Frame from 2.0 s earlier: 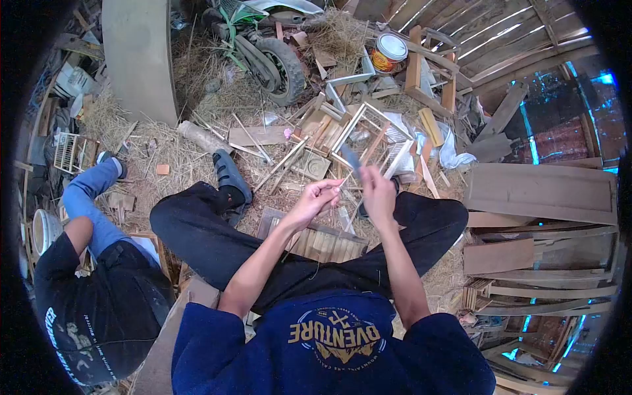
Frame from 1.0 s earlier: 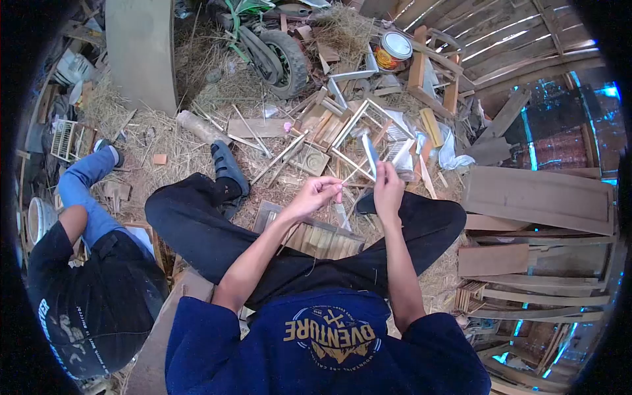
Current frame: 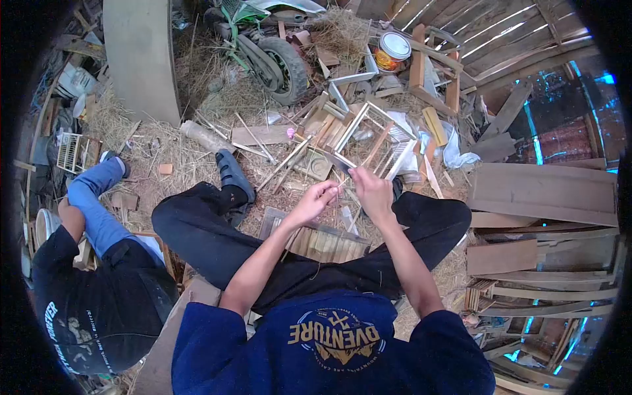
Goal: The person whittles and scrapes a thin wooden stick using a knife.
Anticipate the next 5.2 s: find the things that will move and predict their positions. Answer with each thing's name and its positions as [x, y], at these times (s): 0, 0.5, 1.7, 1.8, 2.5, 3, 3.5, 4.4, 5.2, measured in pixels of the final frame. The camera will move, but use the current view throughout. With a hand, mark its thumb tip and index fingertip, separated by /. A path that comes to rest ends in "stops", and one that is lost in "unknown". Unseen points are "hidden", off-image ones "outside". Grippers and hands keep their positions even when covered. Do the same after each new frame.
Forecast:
metal knife: [345, 169] [352, 167] [350, 175] [364, 162] [350, 173] [367, 169] [351, 178] [361, 175] [347, 181]
right hand: [354, 171]/[360, 177] [359, 171]/[362, 177] [359, 174]/[361, 180] [370, 165]/[369, 170] [357, 175]/[359, 180] [373, 172]/[372, 176] [360, 180]/[361, 184] [367, 178]/[366, 182] [356, 181]/[357, 185]

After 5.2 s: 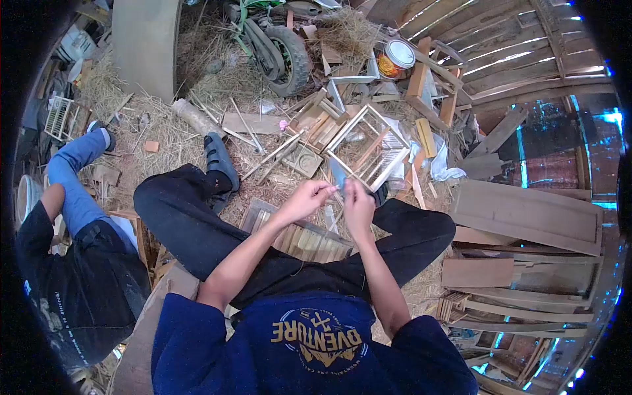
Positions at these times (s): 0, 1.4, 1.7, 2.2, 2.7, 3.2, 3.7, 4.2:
metal knife: [341, 181] [333, 181] [334, 179] [362, 172] [360, 179] [358, 172] [336, 172] [350, 165]
thin wooden stick: [335, 189] [331, 188] [333, 187] [343, 184] [342, 180] stops
left hand: [334, 189]/[332, 198] [333, 191]/[331, 195] [335, 190]/[340, 192] [336, 190]/[341, 195] [332, 187]/[335, 187] stops
right hand: [350, 181]/[350, 186] [336, 189]/[333, 197] [340, 184]/[333, 195] [367, 172]/[360, 187] [367, 173]/[356, 189] [365, 178]/[363, 184] [345, 179]/[343, 182] [354, 173]/[350, 180]

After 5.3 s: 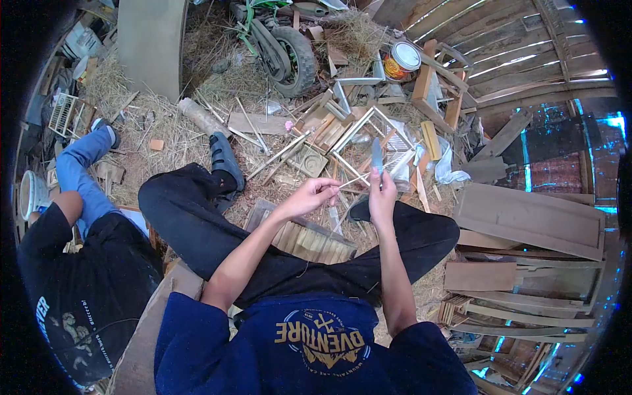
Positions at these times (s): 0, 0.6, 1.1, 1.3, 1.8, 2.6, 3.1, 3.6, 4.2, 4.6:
metal knife: [377, 163] [350, 177] [376, 169] [351, 174] [374, 164] [366, 160] [340, 174] [354, 171] [364, 169] [349, 171]
right hand: [375, 170]/[371, 180] [357, 184]/[356, 186] [376, 176]/[372, 180] [357, 184]/[356, 185] [377, 172]/[374, 174] [369, 170]/[366, 170] [353, 180]/[350, 178] [359, 177]/[356, 179] [367, 177]/[364, 180] [364, 176]/[361, 179]

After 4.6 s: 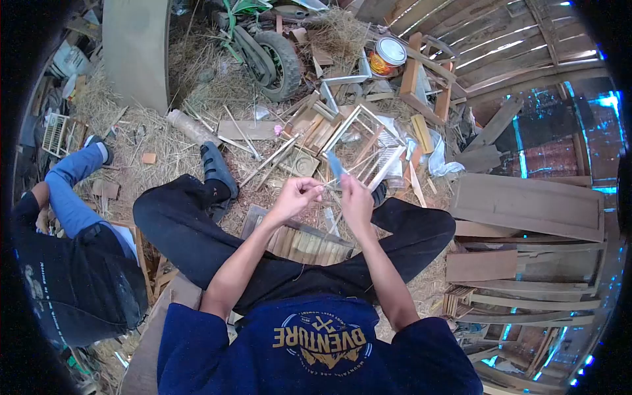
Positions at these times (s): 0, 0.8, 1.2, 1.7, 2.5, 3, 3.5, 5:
metal knife: [338, 172] [357, 159] [350, 160] [353, 163] [357, 162] [373, 163] [355, 166] [357, 161]
thin wooden stick: [345, 173] [346, 167] [343, 157] [341, 168] [341, 173] stops
right hand: [353, 176]/[350, 178] [360, 167]/[357, 172] [354, 170]/[352, 173] [359, 172]/[355, 174] [362, 170]/[360, 171] [376, 170]/[372, 173] [362, 174]/[361, 173] [362, 166]/[359, 175]

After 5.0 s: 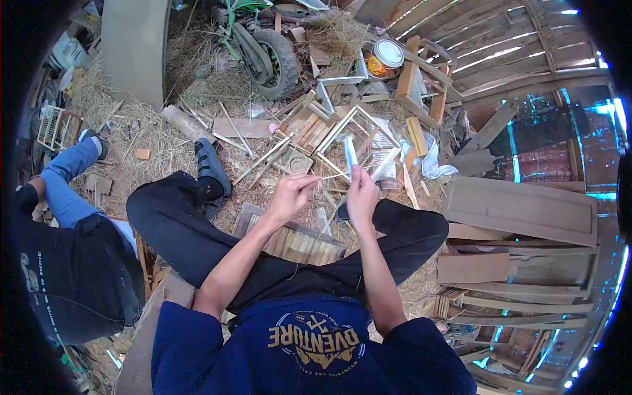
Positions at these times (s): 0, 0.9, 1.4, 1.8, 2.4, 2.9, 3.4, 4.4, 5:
metal knife: [353, 161] [354, 162] [331, 169] [340, 165] [323, 175] [342, 163] [338, 176] [328, 168] [332, 170]
right hand: [358, 167]/[354, 175] [364, 166]/[356, 171] [341, 177]/[339, 177] [342, 173]/[338, 176] [329, 179]/[327, 183] [344, 166]/[335, 183] [342, 170]/[335, 189] [336, 174]/[332, 180] [332, 177]/[334, 181]

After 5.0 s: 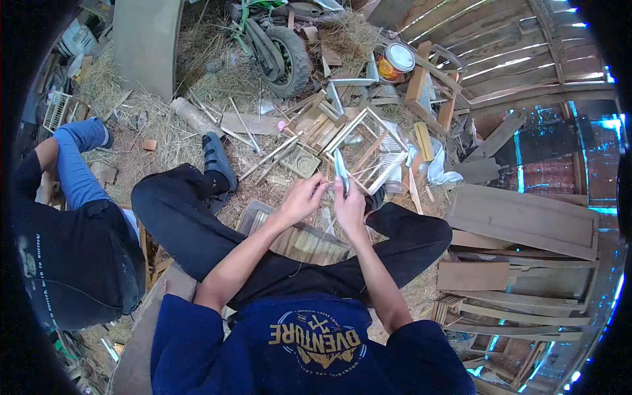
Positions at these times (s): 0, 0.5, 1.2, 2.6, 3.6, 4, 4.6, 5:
metal knife: [341, 171] [334, 174] [355, 162] [336, 177] [352, 167] [336, 167] [339, 170] [333, 181]
thin wooden stick: [352, 176] [348, 175] [346, 170] [347, 171] [336, 167] [343, 167] stops
right hand: [341, 177]/[342, 182] [337, 177]/[331, 195] [357, 163]/[353, 180] [340, 176]/[334, 197] [355, 168]/[343, 186] [335, 173]/[327, 188] [341, 174]/[336, 195] [340, 178]/[333, 200]

